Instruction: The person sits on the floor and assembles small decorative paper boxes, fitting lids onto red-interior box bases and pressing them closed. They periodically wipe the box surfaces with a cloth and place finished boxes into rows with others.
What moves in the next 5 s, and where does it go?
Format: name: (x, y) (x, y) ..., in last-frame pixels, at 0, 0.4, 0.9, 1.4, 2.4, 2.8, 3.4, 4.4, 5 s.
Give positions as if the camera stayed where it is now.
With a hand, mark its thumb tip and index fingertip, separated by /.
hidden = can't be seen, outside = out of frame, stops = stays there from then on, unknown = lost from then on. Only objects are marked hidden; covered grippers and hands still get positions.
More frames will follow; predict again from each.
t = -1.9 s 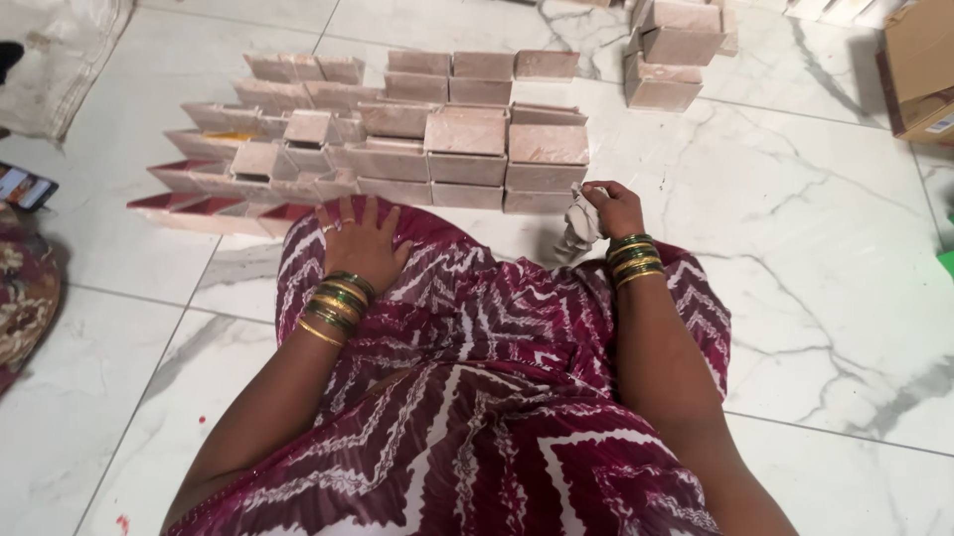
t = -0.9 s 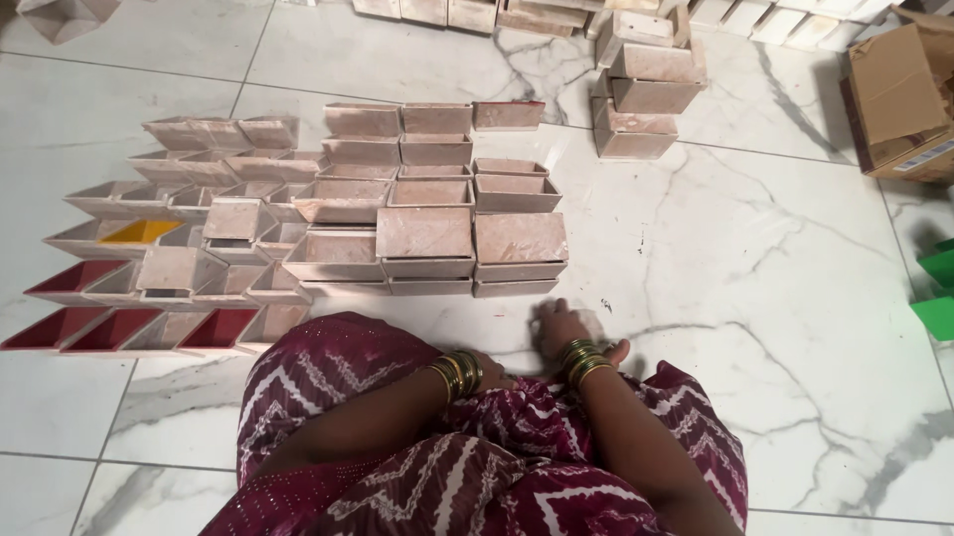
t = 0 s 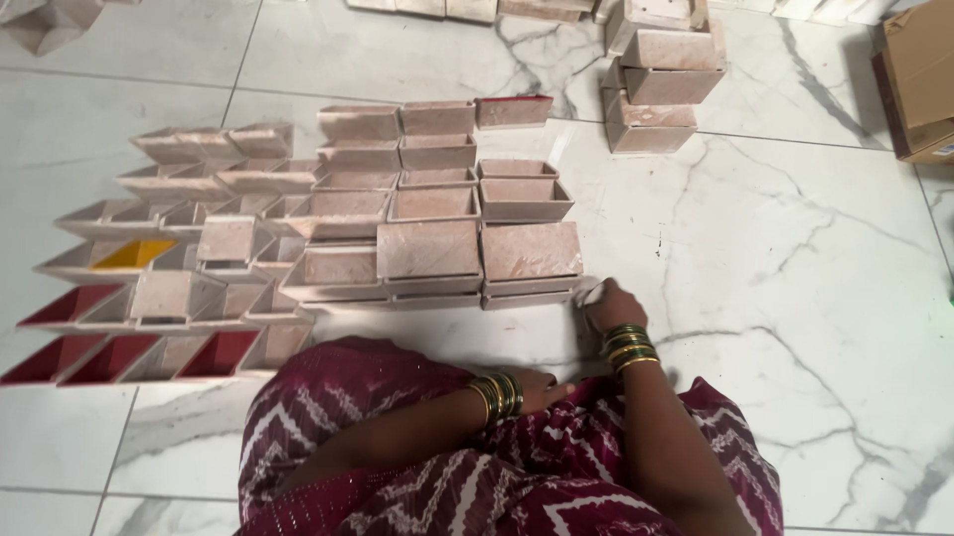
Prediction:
beige triangular box with red interior: (513, 112) (513, 112) (502, 110) (554, 138) (652, 226) (536, 343) (542, 330) (559, 329) (547, 336)
crumpled off-white cloth: (589, 298) (620, 185) (525, 105) (575, 150) (676, 251) (569, 354) (547, 357) (539, 350) (595, 317)
left hand: (574, 388)/(546, 388) (589, 410)/(553, 420) (593, 426)/(569, 423) (591, 430)/(566, 433) (473, 352)/(494, 339) (483, 320)/(485, 362) (516, 346)/(519, 318) (527, 371)/(531, 323) (521, 364)/(527, 336)
right hand: (588, 301)/(603, 285) (621, 182)/(633, 155) (544, 115)/(522, 95) (579, 156)/(572, 145) (662, 268)/(674, 252) (588, 371)/(576, 362) (567, 395)/(544, 358) (547, 372)/(534, 342) (593, 344)/(598, 316)

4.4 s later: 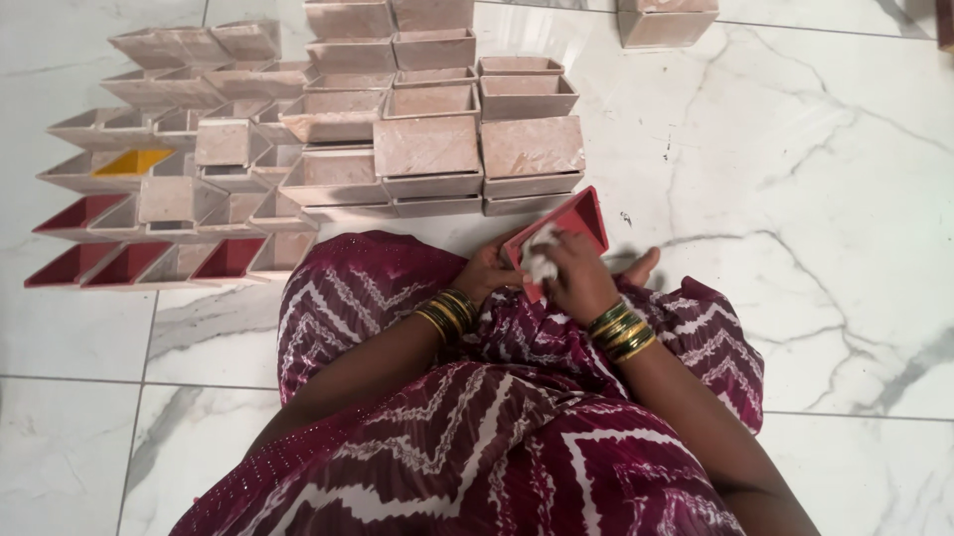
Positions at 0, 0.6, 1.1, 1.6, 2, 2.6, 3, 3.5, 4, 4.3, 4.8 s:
beige triangular box with red interior: (560, 235) (549, 242) (548, 245) (550, 252) (549, 251) (543, 234) (546, 237) (554, 246) (572, 238) (579, 235) (582, 244)
crumpled off-white cloth: (540, 256) (596, 221) (569, 241) (562, 255) (564, 251) (589, 257) (613, 252) (622, 234) (604, 281) (599, 279) (605, 291)
left hand: (528, 278)/(533, 232) (523, 272)/(529, 246) (527, 279)/(531, 245) (525, 281)/(529, 239) (524, 282)/(527, 239) (511, 262)/(515, 240) (512, 266)/(516, 238) (510, 273)/(517, 240) (550, 267)/(495, 195) (542, 272)/(498, 205) (573, 320)/(552, 235)
right hand: (548, 278)/(535, 248) (594, 249)/(599, 220) (570, 263)/(571, 239) (565, 274)/(566, 249) (563, 275)/(562, 248) (592, 263)/(590, 242) (625, 242)/(619, 224) (618, 237)/(608, 219) (623, 225)/(602, 224) (626, 215)/(599, 212) (629, 216)/(598, 209)

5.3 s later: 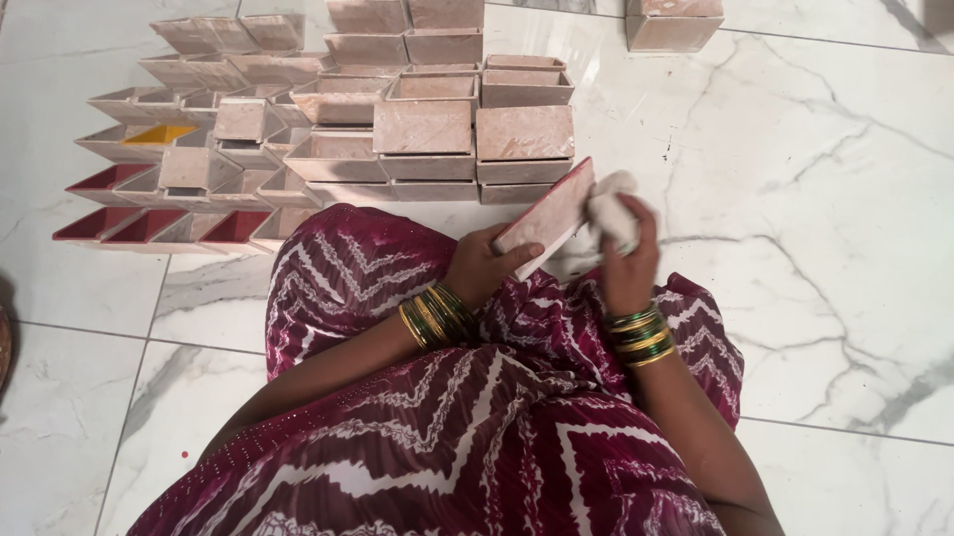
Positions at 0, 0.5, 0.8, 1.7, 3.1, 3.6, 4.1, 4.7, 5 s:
beige triangular box with red interior: (547, 219) (557, 234) (569, 243) (580, 243) (563, 222) (573, 244) (572, 233) (362, 131) (334, 117)
crumpled off-white cloth: (613, 213) (636, 214) (608, 261) (615, 241) (594, 266) (602, 283) (597, 276) (600, 249) (597, 256)
left hand: (537, 250)/(534, 238) (534, 257)/(541, 245) (533, 274)/(545, 253) (534, 252)/(546, 240) (508, 231)/(520, 209) (494, 215)/(525, 211) (549, 279)/(544, 200) (349, 163)/(339, 94) (326, 142)/(325, 74)
right hand: (612, 226)/(617, 203) (639, 209)/(631, 189) (628, 219)/(602, 212) (615, 220)/(600, 193) (628, 213)/(597, 202) (638, 219)/(620, 211) (628, 212)/(613, 217) (626, 208)/(608, 218) (614, 216)/(601, 224)

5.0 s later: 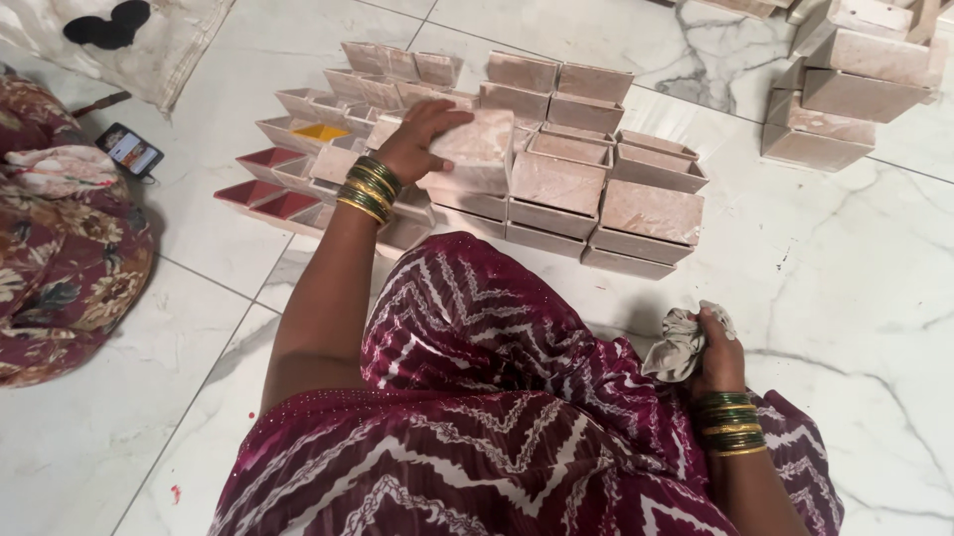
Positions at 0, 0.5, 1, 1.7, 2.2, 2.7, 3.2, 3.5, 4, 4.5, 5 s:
beige triangular box with red interior: (470, 152) (667, 345) (618, 333) (470, 157) (476, 164) (476, 171) (476, 173) (475, 174) (473, 173) (466, 170) (466, 169)
crumpled off-white cloth: (678, 344) (605, 382) (632, 371) (627, 339) (620, 344) (614, 348) (613, 349) (613, 349) (610, 349) stops
left hand: (455, 171)/(475, 115) (619, 339)/(669, 292) (615, 331)/(624, 293) (457, 184)/(481, 125) (460, 187)/(490, 137) (456, 188)/(499, 144) (471, 213)/(497, 146) (473, 211)/(498, 147) (494, 211)/(494, 150) (445, 162)/(423, 155) (454, 170)/(434, 155)
right hand: (707, 310)/(690, 313) (672, 330)/(650, 323) (643, 318)/(652, 304) (611, 333)/(614, 334) (602, 343)/(604, 336) (602, 349)/(602, 337) stops

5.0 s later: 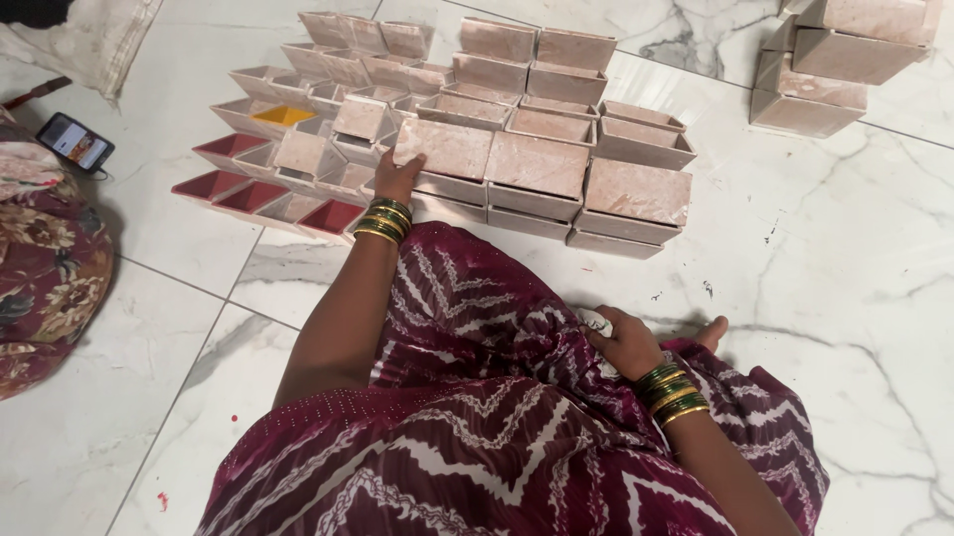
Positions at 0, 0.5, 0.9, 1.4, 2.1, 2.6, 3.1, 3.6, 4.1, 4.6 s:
crumpled off-white cloth: (595, 323) (595, 324) (594, 323) (592, 323) (656, 288) (641, 280) stops
left hand: (430, 150)/(410, 134) (440, 162)/(404, 133) (444, 161)/(411, 133) (439, 163)/(395, 129) (539, 197)/(534, 140) (530, 200)/(551, 148) (527, 201)/(552, 155) (535, 195)/(562, 152) (533, 203)/(560, 163) (536, 205)/(561, 167)
right hand: (586, 332)/(588, 321) (587, 332)/(589, 319) (586, 334)/(589, 317) (586, 334)/(588, 317) (646, 274)/(685, 243) (628, 260)/(653, 241) stops

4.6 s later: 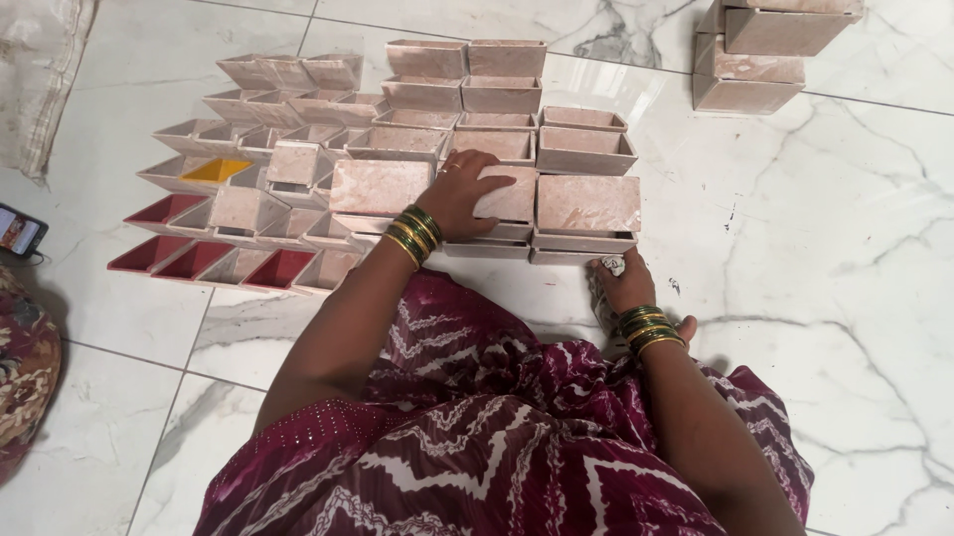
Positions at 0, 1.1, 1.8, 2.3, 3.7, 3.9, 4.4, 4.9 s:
crumpled off-white cloth: (607, 280) (607, 280) (605, 278) (605, 276) (589, 277) (586, 278) (588, 281) (588, 289)
left hand: (493, 222)/(511, 181) (493, 224)/(510, 186) (492, 243)/(516, 175) (512, 282)/(499, 277) (538, 268)/(551, 241) (536, 252)/(545, 200) (559, 263)/(560, 206) (564, 274)/(580, 263)
right hand: (593, 260)/(617, 239) (594, 262)/(621, 240) (593, 260)/(621, 238) (593, 258)/(622, 231) (579, 252)/(614, 240) stops

